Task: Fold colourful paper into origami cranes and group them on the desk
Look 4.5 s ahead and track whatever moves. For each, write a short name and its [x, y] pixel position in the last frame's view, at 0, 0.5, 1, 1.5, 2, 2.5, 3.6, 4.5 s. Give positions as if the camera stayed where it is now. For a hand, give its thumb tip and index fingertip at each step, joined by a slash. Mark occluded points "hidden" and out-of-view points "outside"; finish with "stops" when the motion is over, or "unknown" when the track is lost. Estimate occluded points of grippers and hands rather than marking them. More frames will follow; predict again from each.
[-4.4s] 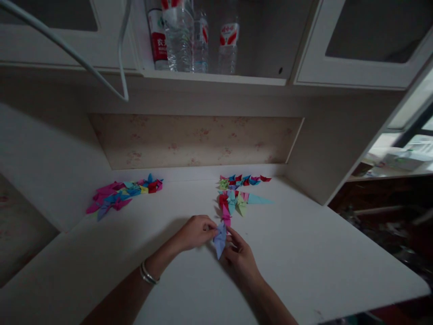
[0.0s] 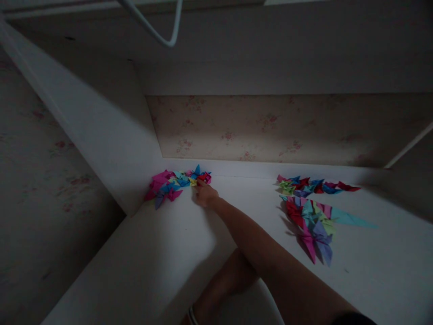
small yellow origami piece: [193, 182] [192, 182] [199, 191] [266, 238] [264, 263] [263, 255] [264, 245] [263, 245]
right hand: [197, 198]/[194, 189] [194, 197]/[192, 188] [202, 197]/[198, 196] [278, 243]/[275, 246] [277, 268]/[273, 272] [277, 256]/[272, 246] [277, 248]/[274, 257] [278, 251]/[276, 262]

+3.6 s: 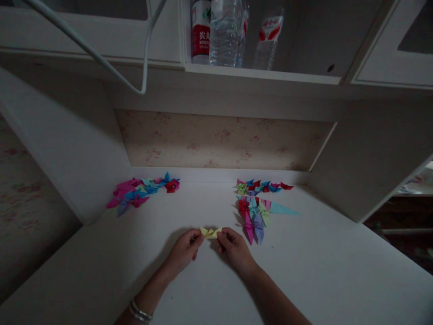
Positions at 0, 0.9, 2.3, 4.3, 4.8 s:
left hand: [206, 235]/[205, 241] [204, 233]/[203, 239] [207, 236]/[205, 242] [213, 239]/[211, 249] [212, 239]/[211, 249]

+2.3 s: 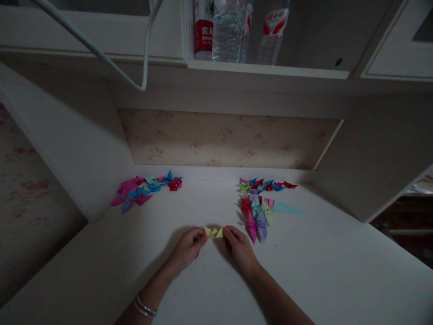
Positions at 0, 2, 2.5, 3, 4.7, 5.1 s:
small yellow origami piece: [214, 232] hidden hidden [289, 189] stops
left hand: [210, 234]/[207, 240] [215, 237]/[214, 246] [215, 237]/[214, 247] [212, 240]/[215, 246] [141, 201]/[142, 200] [144, 198]/[147, 197]

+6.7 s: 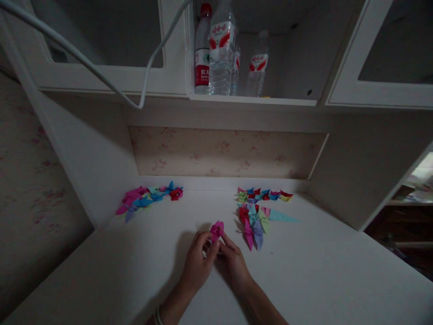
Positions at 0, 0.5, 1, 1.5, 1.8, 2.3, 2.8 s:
left hand: [216, 242]/[215, 237] [211, 238]/[210, 232] [204, 233]/[208, 235] [206, 233]/[209, 240] [208, 234]/[211, 241] [210, 236]/[214, 242] [211, 238]/[213, 240]
right hand: [220, 241]/[217, 228] [211, 264]/[215, 230] [205, 270]/[212, 233] [224, 237]/[219, 234] [221, 240]/[220, 229] [217, 243]/[217, 235] [218, 243]/[218, 235]

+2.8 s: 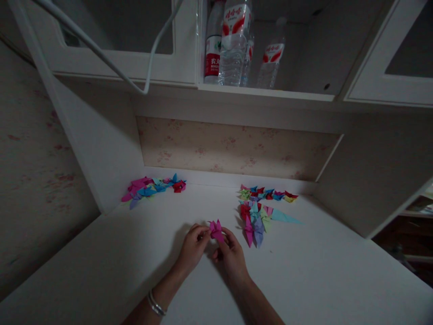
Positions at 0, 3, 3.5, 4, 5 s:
magenta paper crane: [216, 231] [280, 237] [277, 240] [274, 238] [269, 238]
left hand: [210, 230]/[213, 233] [276, 232]/[275, 238] [270, 234]/[270, 241] [269, 232]/[266, 236] [213, 234]/[207, 246]
right hand: [218, 235]/[218, 228] [219, 239]/[214, 239] [217, 247]/[213, 243] [214, 251]/[212, 244] [210, 244]/[206, 252]

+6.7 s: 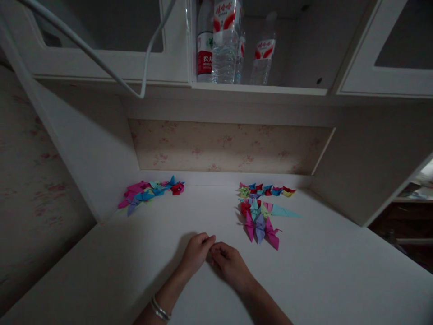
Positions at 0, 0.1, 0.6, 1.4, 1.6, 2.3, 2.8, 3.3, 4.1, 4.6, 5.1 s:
blue paper crane: [143, 197] [143, 197] [143, 197] [143, 197] [143, 197] [143, 197] [143, 197] [143, 197] [143, 197] [148, 196] [153, 196]
right hand: [213, 249]/[209, 257] [213, 249]/[209, 256] [213, 248]/[209, 257] [211, 251]/[208, 259] [212, 251]/[208, 259] [212, 253]/[208, 261] [212, 253]/[208, 261] [212, 247]/[210, 253] [138, 205]/[140, 202] unknown

